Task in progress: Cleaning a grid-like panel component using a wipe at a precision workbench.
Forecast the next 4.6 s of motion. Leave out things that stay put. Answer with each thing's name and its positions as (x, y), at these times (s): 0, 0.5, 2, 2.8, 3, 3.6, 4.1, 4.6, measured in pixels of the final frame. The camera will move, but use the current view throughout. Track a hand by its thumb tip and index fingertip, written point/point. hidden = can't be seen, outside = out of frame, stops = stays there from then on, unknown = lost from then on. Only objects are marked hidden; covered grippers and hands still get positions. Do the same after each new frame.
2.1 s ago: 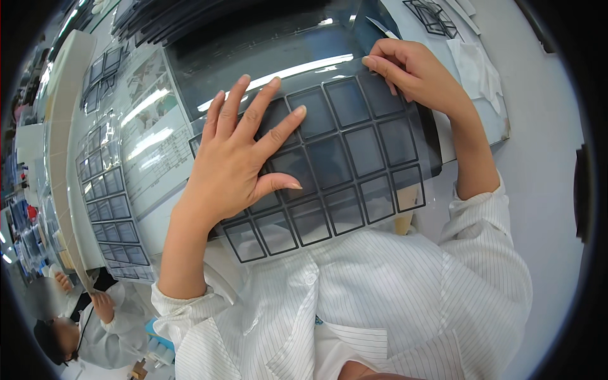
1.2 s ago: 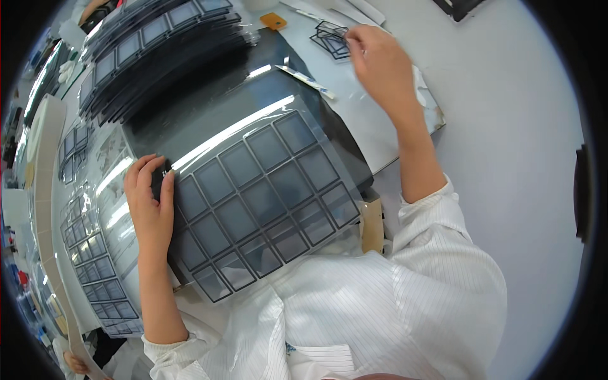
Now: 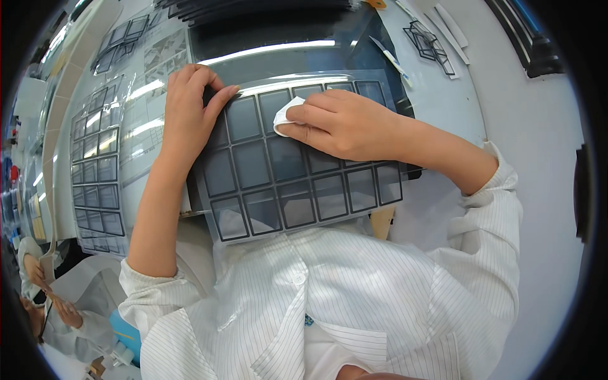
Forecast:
white wipe: (289, 116) (285, 100) (292, 113) (308, 34) (257, 112) (262, 87) (408, 73) (406, 55)
right hand: (312, 134)/(287, 124) (318, 102)/(291, 90) (299, 110)/(297, 107) (316, 37)/(309, 30) (268, 103)/(264, 96) (279, 91)/(274, 82) (409, 66)/(409, 61) (399, 34)/(420, 51)

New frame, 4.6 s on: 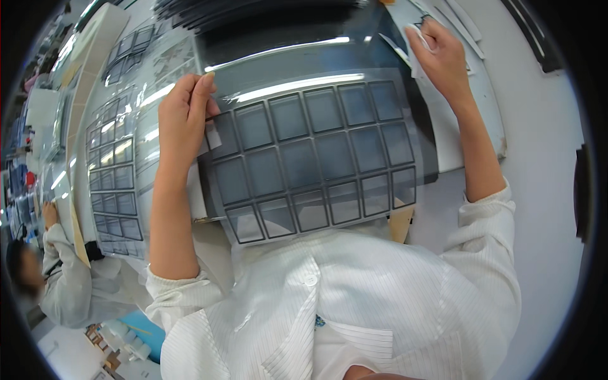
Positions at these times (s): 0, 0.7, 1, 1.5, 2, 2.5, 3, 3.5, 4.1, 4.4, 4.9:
white wipe: (419, 52) (428, 59) (426, 70) (423, 67) (427, 66) (427, 54) (373, 111) (277, 134) (344, 122) (384, 125) (257, 135)
left hand: (210, 76)/(212, 93) (219, 112)/(211, 106) (208, 96)/(208, 107) (209, 91)/(200, 104) (216, 92)/(204, 103) (222, 89)/(204, 101) (224, 88)/(202, 103) (224, 86)/(204, 98) (224, 86)/(204, 98) (223, 86)/(203, 97) (225, 87)/(207, 94)
right hand: (410, 30)/(433, 47) (436, 29)/(423, 18) (417, 38)/(410, 33) (400, 53)/(401, 50) (404, 55)/(405, 51) (406, 46)/(415, 46) (376, 122)/(360, 97) (299, 131)/(280, 123) (373, 143)/(350, 122) (383, 103)/(390, 104) (268, 142)/(260, 130)

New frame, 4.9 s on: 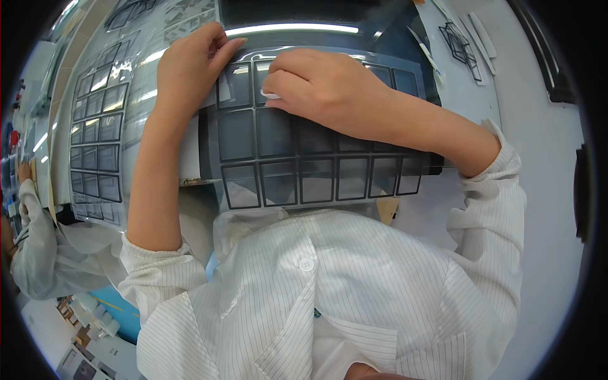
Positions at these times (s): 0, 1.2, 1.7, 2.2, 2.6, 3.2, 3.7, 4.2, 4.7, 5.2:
white wipe: (272, 95) (311, 92) (358, 88) (376, 88) (426, 102) (413, 130) (391, 130) (429, 152) (387, 149) (342, 151)
left hand: (241, 43)/(220, 49) (241, 42)/(220, 47) (239, 43)/(217, 47) (234, 44)/(210, 53) (231, 41)/(208, 54) (235, 39)/(210, 51) (239, 39)/(215, 48) (228, 35)/(201, 47) (229, 35)/(204, 45) (231, 35)/(207, 44)
right hand: (282, 105)/(277, 90) (343, 125)/(312, 98) (369, 123)/(344, 102) (380, 120)/(362, 97) (435, 132)/(424, 104) (403, 160)/(392, 142) (393, 139)/(398, 139) (419, 144)/(430, 132) (387, 163)/(379, 142) (353, 164)/(337, 146)

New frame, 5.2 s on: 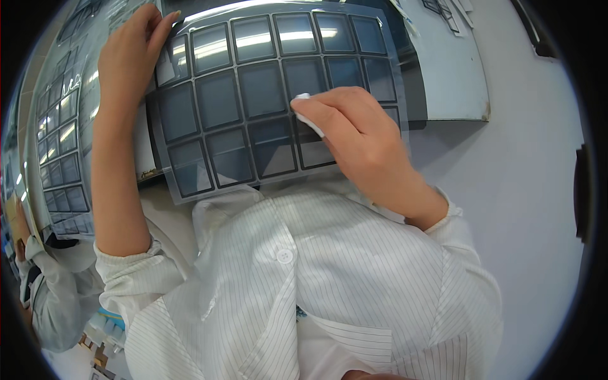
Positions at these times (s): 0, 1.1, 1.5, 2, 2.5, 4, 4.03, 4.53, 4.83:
white wipe: (306, 112) (330, 99) (327, 99) (313, 99) (313, 99) (322, 104) (311, 106) (291, 114) (386, 111)
right hand: (322, 125)/(298, 106) (335, 103)/(314, 90) (329, 100)/(309, 87) (313, 103)/(296, 91) (326, 106)/(309, 93) (305, 101)/(302, 97) (295, 102)/(292, 99) (289, 113)/(283, 107) (385, 98)/(384, 87)

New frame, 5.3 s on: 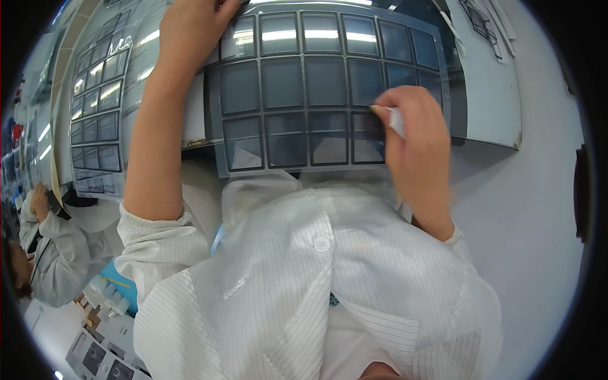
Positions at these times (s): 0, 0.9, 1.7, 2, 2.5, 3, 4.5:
clear sheet with black grid frames: (334, 84) (338, 76) (330, 76) (335, 77) (329, 63) (335, 64) (326, 62)
white wipe: (395, 120) (272, 108) (260, 113) (258, 115) (288, 209) hidden (342, 152)
left hand: outside/(220, 7) outside outside outside outside outside (298, 5)/outside
right hand: (382, 108)/(386, 102) (288, 93)/(285, 88) (276, 93)/(275, 88) (218, 113)/(210, 112) (302, 203)/(281, 202) (220, 151)/(215, 146) (338, 133)/(337, 133)

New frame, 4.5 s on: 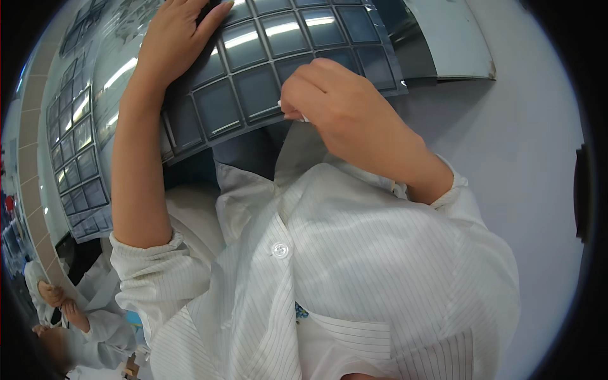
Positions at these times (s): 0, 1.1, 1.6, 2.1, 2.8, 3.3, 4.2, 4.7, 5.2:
clear sheet with black grid frames: (269, 46) (265, 42) (264, 42) (271, 42) (263, 47) (268, 48) (269, 52) (271, 70) (267, 50)
white wipe: (299, 116) (343, 104) (339, 198) (270, 121) (446, 46) (436, 25) stops
left hand: (227, 3)/outside (224, 3)/outside (222, 2)/outside (226, 2)/outside (95, 12)/(102, 2) (203, 117)/(186, 91) (155, 167)/(173, 172) (225, 156)/(219, 138) (209, 148)/(201, 128)
right hand: (299, 106)/(296, 105) (343, 95)/(336, 91) (340, 176)/(329, 185) (280, 119)/(274, 114) (451, 25)/(454, 14) (290, 110)/(274, 95) (284, 123)/(270, 111) (249, 152)/(216, 103) (242, 25)/(230, 21)

